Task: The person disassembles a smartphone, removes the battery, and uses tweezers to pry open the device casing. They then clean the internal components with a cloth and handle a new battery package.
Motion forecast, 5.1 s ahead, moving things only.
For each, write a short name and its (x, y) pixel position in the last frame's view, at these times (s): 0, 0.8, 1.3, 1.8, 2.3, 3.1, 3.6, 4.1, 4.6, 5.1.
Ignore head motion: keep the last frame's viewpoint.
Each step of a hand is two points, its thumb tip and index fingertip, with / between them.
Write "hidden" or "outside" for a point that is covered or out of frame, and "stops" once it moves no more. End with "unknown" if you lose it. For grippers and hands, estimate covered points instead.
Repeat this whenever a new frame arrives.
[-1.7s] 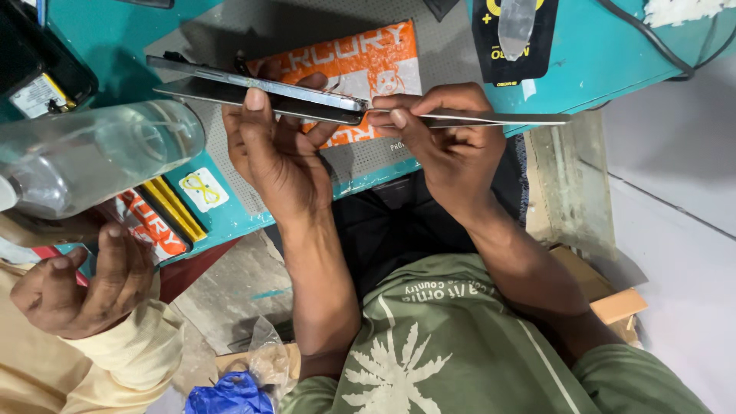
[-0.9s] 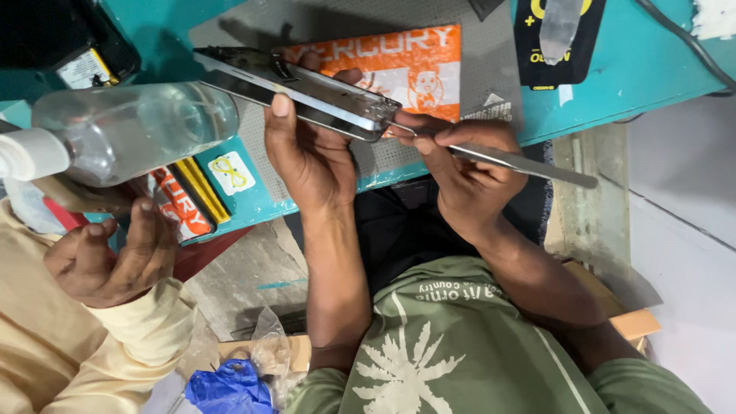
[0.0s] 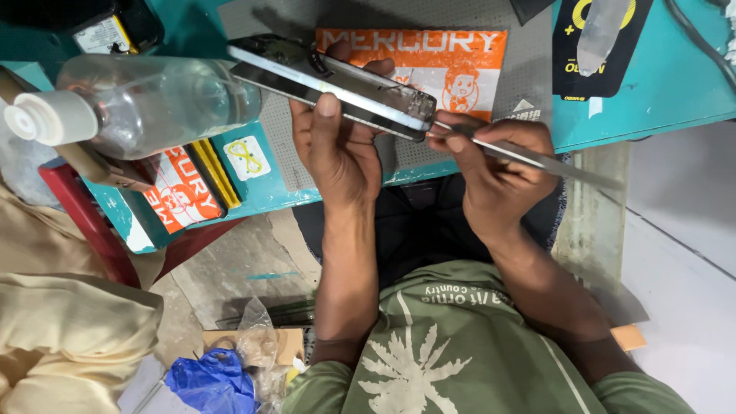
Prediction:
smartphone frame: (333, 80) (348, 57) (337, 55) (329, 58) (328, 54) (349, 64) (378, 66) (424, 57) (446, 48) (461, 36)
phone display panel: (325, 103) (338, 76) (331, 78) (328, 80) (327, 78) (339, 86) (365, 81) (362, 99) (363, 101) (368, 89)
long metal prying tool: (529, 158) (515, 146) (525, 161) (537, 171) (528, 174) (463, 56) (343, 83) stops
left hand: (332, 100)/(320, 53) (343, 75)/(305, 43) (325, 77)/(323, 42) (314, 74)/(335, 61) (316, 74)/(329, 53) (361, 88)/(314, 37) (404, 114)/(319, 32) (383, 138)/(348, 38) (366, 138)/(373, 69) (343, 117)/(373, 74)
right hand: (458, 136)/(486, 131) (466, 113)/(491, 104) (460, 123)/(482, 115) (467, 132)/(493, 123) (458, 132)/(484, 128) (448, 78)/(463, 41) (423, 155)/(417, 109) (483, 112)/(473, 88) (515, 91)/(496, 76) (531, 81)/(509, 62)

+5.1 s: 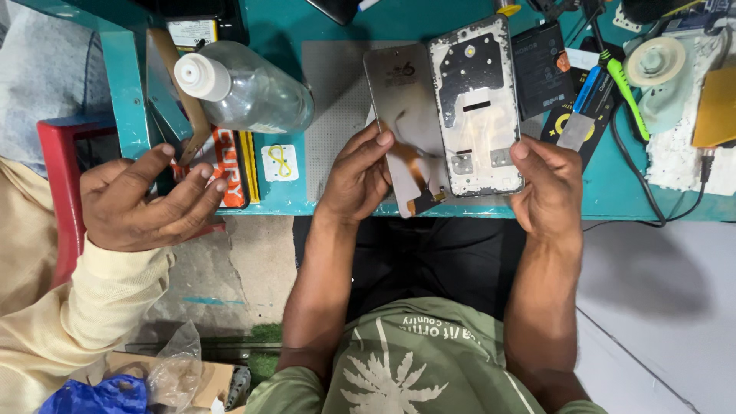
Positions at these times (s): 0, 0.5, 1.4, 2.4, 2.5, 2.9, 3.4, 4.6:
smartphone frame: (476, 107) (483, 103) (494, 106) (448, 126) (447, 124) (465, 114) (475, 128) (478, 121)
phone display panel: (406, 124) (408, 116) (418, 118) (371, 164) (373, 162) (380, 147) (397, 148) (376, 111)
left hand: (383, 139)/(409, 116) (408, 129)/(419, 104) (417, 129)/(424, 103) (368, 170)/(378, 145) (371, 167)/(379, 142) (384, 149)/(375, 118) (406, 150)/(369, 114) (475, 118)/(448, 63)
right hand: (521, 147)/(504, 133) (523, 152)/(506, 129) (546, 138)/(504, 122) (451, 180)/(505, 100) (437, 177)/(517, 94) (467, 173)/(499, 118) (536, 145)/(456, 130) (524, 150)/(478, 119)

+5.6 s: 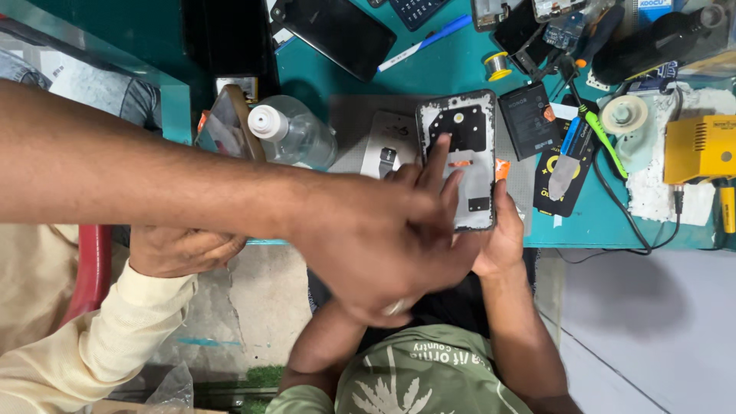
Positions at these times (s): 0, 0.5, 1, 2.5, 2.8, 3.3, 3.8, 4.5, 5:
smartphone frame: (462, 161) (468, 156) (466, 154) (442, 171) (441, 181) (442, 187) (440, 186) (441, 185) (437, 206)
left hand: (463, 231)/(467, 164) (380, 230)/(421, 230) (433, 207)/(424, 167) (407, 170)/(467, 143) (400, 165)/(456, 159) (400, 165)/(450, 161) (402, 163)/(450, 163) (403, 163)/(452, 162) (413, 208)/(446, 182)
right hand: (509, 179)/(461, 160) (516, 177)/(451, 161) (513, 178)/(456, 157) (429, 222)/(461, 183) (432, 221)/(467, 176) (421, 189)/(455, 137) (420, 188)/(449, 138) (420, 192)/(458, 133) (435, 266)/(466, 199)

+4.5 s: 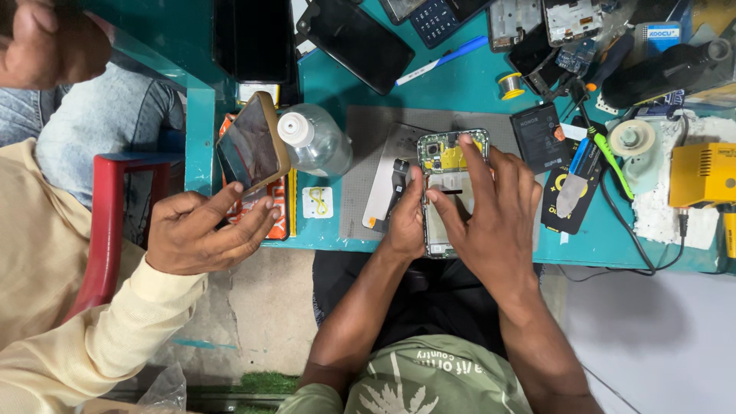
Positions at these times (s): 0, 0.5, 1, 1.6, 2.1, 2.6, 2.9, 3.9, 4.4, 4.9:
smartphone frame: (449, 192) (444, 212) (433, 220) (452, 221) (468, 196) (482, 176) (477, 176) (486, 172) (487, 175) (491, 175)
phone display panel: (393, 178) (393, 178) (393, 178) (393, 178) (393, 178) (405, 172) (401, 171) (417, 144) (440, 114) (409, 96)
long metal prying tool: hidden (476, 161) (476, 163) (572, 111) (593, 124) stops
left hand: (411, 171)/(458, 171) (421, 213)/(453, 190) (435, 217)/(426, 185) (458, 206)/(440, 172) (492, 212)/(446, 167) (426, 208)/(379, 167) (416, 208)/(375, 164) (425, 183)/(386, 136) (443, 156)/(401, 106) (378, 109)/(412, 96)
right hand: (429, 197)/(468, 141) (441, 270)/(472, 206) (477, 196)/(494, 173) (577, 142)/(581, 133) (483, 238)/(495, 225) (493, 202)/(498, 179) (488, 197)/(507, 172) (477, 219)/(530, 156) (475, 215)/(536, 160) (476, 213)/(530, 163)

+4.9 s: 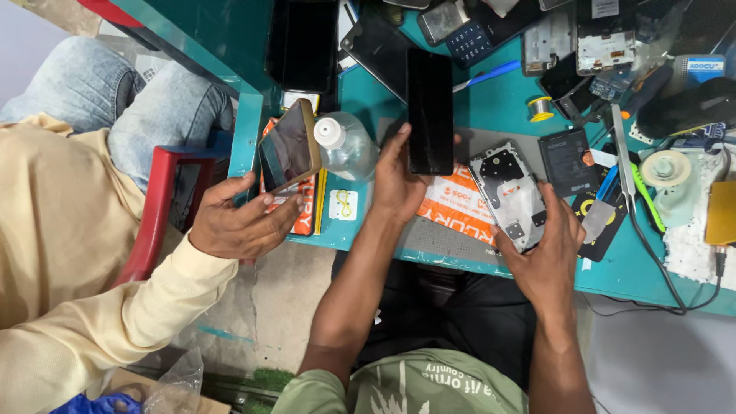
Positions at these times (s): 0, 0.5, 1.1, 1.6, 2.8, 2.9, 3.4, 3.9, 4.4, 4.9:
smartphone frame: (509, 195) (509, 195) (512, 191) (527, 191) (536, 194) (536, 193) (508, 200) (462, 220) (458, 218) (453, 219)
phone display panel: (430, 113) (422, 145) (417, 135) (401, 169) stops
orange Mercury package: (457, 205) (457, 205) (457, 205) (475, 186) (417, 81) (406, 85) stops
left hand: (404, 126)/(437, 117) (410, 154)/(396, 127) (418, 165)/(405, 140) (476, 218)/(450, 181) (433, 136)/(410, 92) (462, 170)/(443, 123) (422, 172)/(422, 132) (401, 200)/(485, 173) (410, 186)/(488, 176) (411, 184)/(484, 181)
right hand: (493, 231)/(547, 185) (493, 231)/(548, 184) (496, 229)/(556, 184) (503, 221)/(570, 190) (506, 223)/(585, 200) (505, 221)/(585, 198) (496, 236)/(556, 202) (432, 264)/(513, 231) (427, 267)/(494, 238) (556, 221)/(591, 204)

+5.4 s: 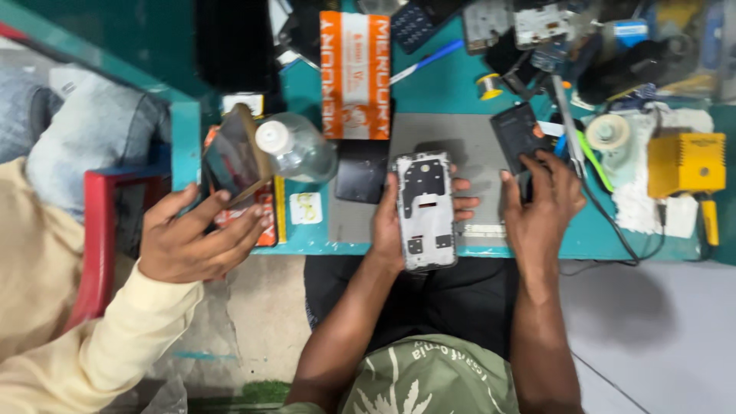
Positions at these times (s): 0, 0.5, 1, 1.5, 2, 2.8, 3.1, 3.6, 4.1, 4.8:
smartphone frame: (427, 210) (428, 213) (427, 212) (422, 237) (425, 212) (422, 207) (404, 204) (394, 195) (396, 194) (420, 198)
pale green cleaning cloth: (615, 164) (615, 164) (615, 164) (615, 164) (640, 117) (453, 205) (436, 169) (416, 191) (421, 175) (405, 247)
left hand: (386, 173)/(452, 168) (388, 173)/(453, 169) (387, 171)/(453, 167) (390, 170)/(441, 165) (384, 176)/(447, 169) (386, 168)/(444, 166) (382, 173)/(442, 165) (376, 193)/(431, 180) (380, 179)/(434, 167) (380, 172)/(445, 160)
right hand: (503, 179)/(523, 159) (507, 180)/(522, 159) (506, 178)/(522, 156) (398, 224)/(386, 146) (640, 152)/(658, 138) (456, 222)/(461, 218) (401, 220)/(406, 186) (391, 246)/(408, 190) (384, 231)/(412, 172) (389, 278)/(418, 219)

